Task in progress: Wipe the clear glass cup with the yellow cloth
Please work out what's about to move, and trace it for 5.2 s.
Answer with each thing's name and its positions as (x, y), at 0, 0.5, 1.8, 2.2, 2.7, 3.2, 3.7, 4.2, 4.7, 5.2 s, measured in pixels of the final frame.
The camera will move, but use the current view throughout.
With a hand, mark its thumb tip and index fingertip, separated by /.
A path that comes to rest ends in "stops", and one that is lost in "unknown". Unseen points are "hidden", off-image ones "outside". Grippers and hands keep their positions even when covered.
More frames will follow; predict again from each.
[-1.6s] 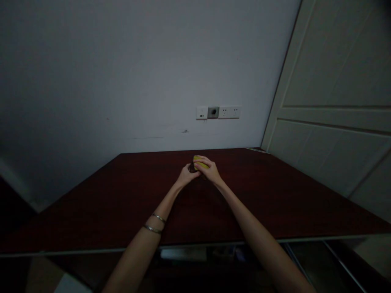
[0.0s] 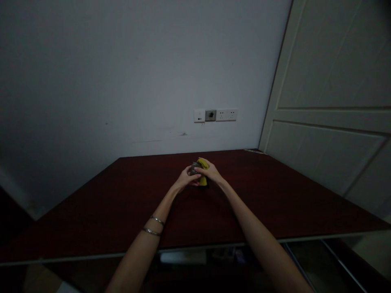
right hand: (196, 169)/(198, 158) (199, 165)/(196, 161) (195, 170)/(193, 165) (195, 169)/(193, 165) (198, 165)/(195, 161) (199, 163)/(197, 159) (201, 161)/(199, 158) (198, 165)/(196, 161) (198, 166)/(196, 162) (194, 172)/(192, 169)

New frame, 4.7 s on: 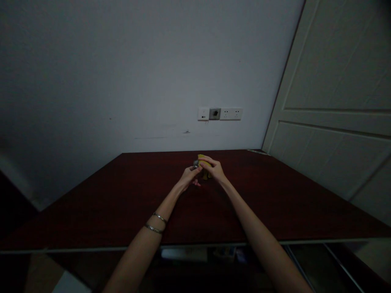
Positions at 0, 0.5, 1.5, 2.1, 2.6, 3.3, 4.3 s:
left hand: (201, 168)/(201, 170) (200, 173)/(195, 168) (206, 174)/(201, 169) (199, 164)/(200, 175) (204, 172)/(199, 165) (207, 177)/(199, 161) (207, 178)/(198, 161)
right hand: (201, 164)/(199, 160) (196, 170)/(194, 167) (204, 160)/(201, 158) (196, 177)/(200, 155) (205, 161)/(207, 155) (204, 159)/(201, 156) (201, 164)/(198, 160)

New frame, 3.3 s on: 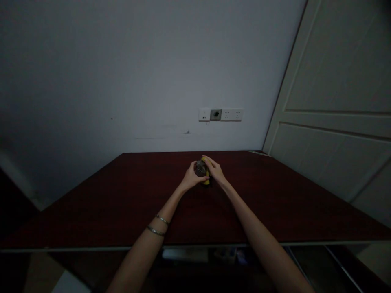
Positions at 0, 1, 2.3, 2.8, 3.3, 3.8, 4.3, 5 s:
right hand: (205, 160)/(202, 156) (202, 165)/(199, 161) (201, 166)/(199, 161) (206, 161)/(203, 157) (205, 163)/(203, 158) (200, 169)/(197, 164) stops

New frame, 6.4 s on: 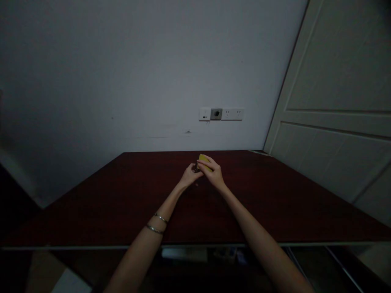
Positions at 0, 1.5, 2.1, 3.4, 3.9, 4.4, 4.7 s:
yellow cloth: (203, 161) (204, 165) (206, 171) (203, 164) (202, 164) (199, 165) (202, 163)
left hand: (205, 172)/(200, 167) (197, 166)/(199, 176) (204, 176)/(202, 164) (207, 183)/(200, 164) (205, 179)/(197, 164) (203, 176)/(197, 167) (205, 178)/(198, 166)
right hand: (201, 166)/(198, 161) (197, 176)/(201, 154) (199, 165)/(203, 157) (203, 162)/(200, 158) (201, 165)/(198, 158) (199, 167)/(195, 159) (204, 162)/(199, 156)

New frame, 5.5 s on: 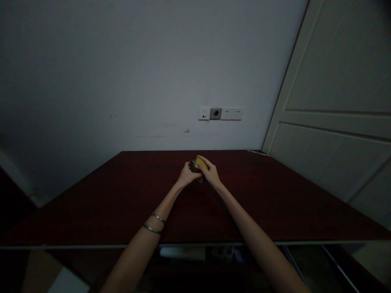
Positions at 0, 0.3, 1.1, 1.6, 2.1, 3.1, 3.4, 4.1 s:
left hand: (202, 174)/(194, 164) (204, 179)/(196, 165) (205, 176)/(201, 173) (205, 173)/(197, 167) (202, 173)/(196, 167) (200, 165)/(200, 172) (200, 164)/(201, 173) (203, 175)/(200, 165)
right hand: (199, 163)/(198, 156) (202, 161)/(200, 157) (200, 163)/(198, 158) (202, 162)/(198, 157) (198, 167)/(195, 162) (197, 177)/(201, 154) (196, 175)/(201, 154) (198, 169)/(198, 160)

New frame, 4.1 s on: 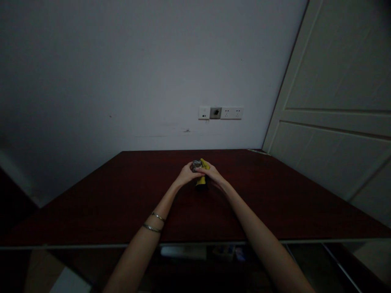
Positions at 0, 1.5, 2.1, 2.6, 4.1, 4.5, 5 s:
yellow cloth: (203, 171) (205, 168) (199, 160) (196, 161) (204, 166) (204, 165) (200, 162)
left hand: (204, 174)/(200, 165) (205, 177)/(197, 160) (201, 176)/(194, 158) unknown
right hand: (198, 168)/(198, 160) (203, 159)/(202, 156) (194, 163)/(192, 158) (193, 166)/(191, 161) (203, 160)/(200, 156) (202, 163)/(199, 158) (197, 167)/(195, 163)

